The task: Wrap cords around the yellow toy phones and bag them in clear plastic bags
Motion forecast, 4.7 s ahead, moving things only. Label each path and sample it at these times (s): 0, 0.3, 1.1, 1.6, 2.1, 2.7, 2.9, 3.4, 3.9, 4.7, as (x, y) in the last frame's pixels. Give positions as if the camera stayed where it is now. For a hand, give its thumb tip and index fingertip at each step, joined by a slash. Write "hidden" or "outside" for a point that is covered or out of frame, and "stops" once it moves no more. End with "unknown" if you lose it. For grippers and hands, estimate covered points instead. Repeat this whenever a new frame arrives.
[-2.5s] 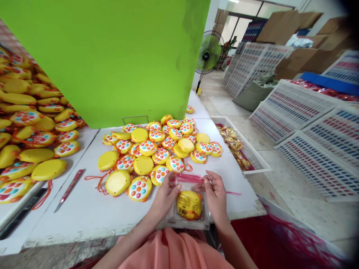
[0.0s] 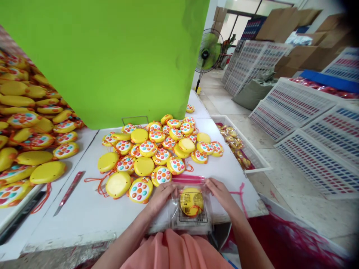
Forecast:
yellow toy phone: (191, 201) (206, 185) hidden hidden hidden hidden hidden hidden hidden hidden
yellow toy phone: (162, 176) (162, 176) (160, 176) (196, 167) (214, 187) (192, 200) (191, 195) (190, 213) stops
clear plastic bag: (191, 203) (205, 186) hidden hidden hidden hidden hidden hidden hidden hidden
pink adhesive backing strip: hidden hidden hidden hidden hidden hidden hidden (193, 181) (190, 181) (185, 182)
right hand: (205, 181)/(205, 187) (223, 173)/(222, 177) (160, 186)/(154, 171) (200, 168)/(199, 157) (218, 194)/(215, 179) (191, 181)/(184, 176) (205, 177)/(200, 175) (201, 181)/(199, 172) (204, 181)/(204, 171) (193, 180)/(186, 173)

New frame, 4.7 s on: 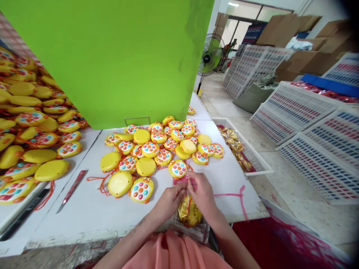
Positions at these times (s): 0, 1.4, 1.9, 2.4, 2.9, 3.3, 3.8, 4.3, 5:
yellow toy phone: (190, 211) (188, 208) (188, 205) (189, 204) (252, 137) hidden hidden hidden hidden
yellow toy phone: (178, 169) (178, 169) (178, 169) (178, 169) (178, 169) (176, 170) (203, 173) (202, 192) (202, 197)
clear plastic bag: (190, 209) (188, 209) (188, 206) (189, 207) (255, 137) hidden hidden hidden hidden
clear plastic bag: hidden hidden hidden hidden (185, 216) (185, 216) (182, 214) (183, 220) (183, 227)
pink adhesive backing strip: (186, 182) (214, 184) (225, 182) stops
left hand: (185, 191)/(190, 189) (182, 189)/(180, 192) (179, 189)/(182, 184) (178, 187)/(180, 194) (189, 209)/(192, 195) (177, 210)/(180, 196) (179, 197)/(179, 194) (180, 195)/(180, 193) (183, 197)/(183, 194)
right hand: (193, 181)/(187, 173) (217, 186)/(213, 183) (205, 190)/(203, 189) (205, 186)/(200, 182) (237, 167)/(244, 157) (175, 179)/(171, 165) (207, 173)/(206, 165) (205, 196)/(204, 182) (204, 202)/(202, 184)

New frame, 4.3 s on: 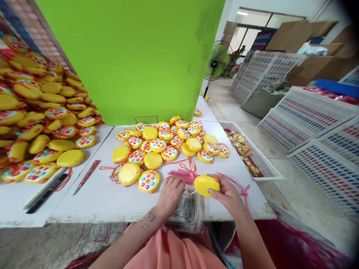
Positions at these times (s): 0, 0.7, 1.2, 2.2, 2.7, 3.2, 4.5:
yellow toy phone: (206, 185) (206, 190) (191, 181) (184, 192) (186, 211) (188, 209) (184, 208)
clear plastic bag: (187, 205) (188, 212) (188, 211) (182, 207) (182, 209) (179, 213) (173, 206)
pink adhesive backing strip: hidden hidden hidden hidden (184, 180) (178, 183) (172, 177)
left hand: (184, 188)/(184, 187) (188, 191)/(188, 188) (188, 188)/(187, 188) (183, 193)/(183, 194) (177, 185)/(173, 174) (182, 186)/(183, 185) (178, 186)/(182, 180)
right hand: (209, 189)/(208, 177) (208, 196)/(206, 178) (194, 173)/(190, 165) (196, 186)/(195, 174) (204, 183)/(206, 173) (192, 185)/(187, 173) (177, 180)/(170, 173)

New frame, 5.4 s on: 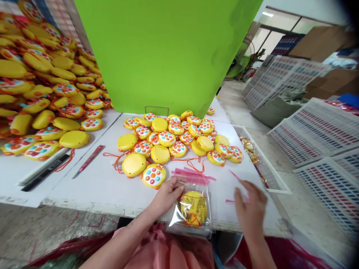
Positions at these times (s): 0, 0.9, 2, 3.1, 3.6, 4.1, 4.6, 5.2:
yellow toy phone: (154, 176) (154, 176) (150, 176) (221, 186) (214, 184) (189, 187) (189, 189) (191, 202)
clear plastic bag: hidden hidden (196, 203) (189, 209) (188, 209) (189, 207) (189, 203) (191, 201)
pink adhesive backing strip: (245, 196) (252, 215) stops
left hand: (187, 186)/(187, 184) (182, 188)/(183, 194) unknown
right hand: (238, 190)/(240, 183) (215, 188)/(213, 189) (145, 190)/(143, 172) (224, 189)/(224, 179) (219, 185)/(218, 177) (195, 177)/(190, 172) (202, 183)/(199, 175) (205, 178)/(203, 170)

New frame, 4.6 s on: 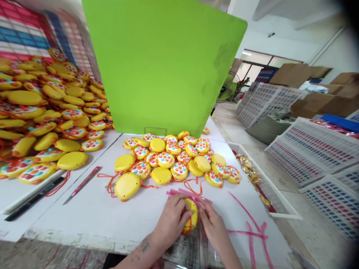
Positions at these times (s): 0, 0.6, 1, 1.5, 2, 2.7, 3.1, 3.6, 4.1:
yellow toy phone: (188, 215) (190, 231) (186, 233) (194, 228) (194, 228) (189, 229) (190, 227) (193, 226) (246, 172)
clear plastic bag: (188, 233) (189, 231) (186, 229) (191, 228) (192, 227) (189, 228) (190, 227) (192, 227) (247, 172)
pink adhesive backing strip: hidden (193, 200) (192, 201) (188, 199) (211, 196) (244, 247) stops
left hand: (189, 211)/(190, 211) (189, 210)/(190, 211) (176, 200)/(173, 190) (187, 201)/(189, 199) (183, 203)/(188, 198) (182, 206)/(181, 208) (180, 204)/(182, 200) (176, 209)/(178, 216) (183, 210)/(181, 219)
right hand: (202, 208)/(197, 198) (203, 202)/(201, 192) (210, 203)/(207, 193) (199, 200)/(193, 187) (227, 194)/(225, 190) (211, 203)/(210, 199) (205, 207)/(206, 208) (211, 206)/(208, 205) (264, 186)/(270, 178)

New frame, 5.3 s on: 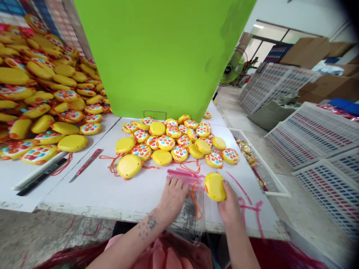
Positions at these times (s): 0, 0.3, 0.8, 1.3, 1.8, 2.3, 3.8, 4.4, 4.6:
yellow toy phone: (215, 187) (204, 182) (188, 193) (188, 194) (183, 200) (185, 205) stops
clear plastic bag: (187, 209) (186, 211) (186, 211) (187, 210) (184, 197) (184, 204) stops
pink adhesive backing strip: hidden hidden hidden hidden (187, 173) (180, 173) (228, 188) (231, 199) (231, 199)
left hand: (187, 192)/(186, 191) (190, 196)/(191, 196) (189, 190)/(189, 189) (187, 189)/(186, 189) (176, 179)/(172, 168) (184, 182)/(184, 183) (179, 182)/(180, 184) (181, 183)/(181, 184) (178, 181)/(179, 183)
right hand: (223, 181)/(217, 177) (211, 178)/(209, 173) (210, 176)/(204, 177) (201, 188)/(200, 178) (202, 180)/(203, 170) (190, 182)/(185, 168) (237, 179)/(233, 177) (199, 183)/(199, 189) (200, 183)/(202, 190)

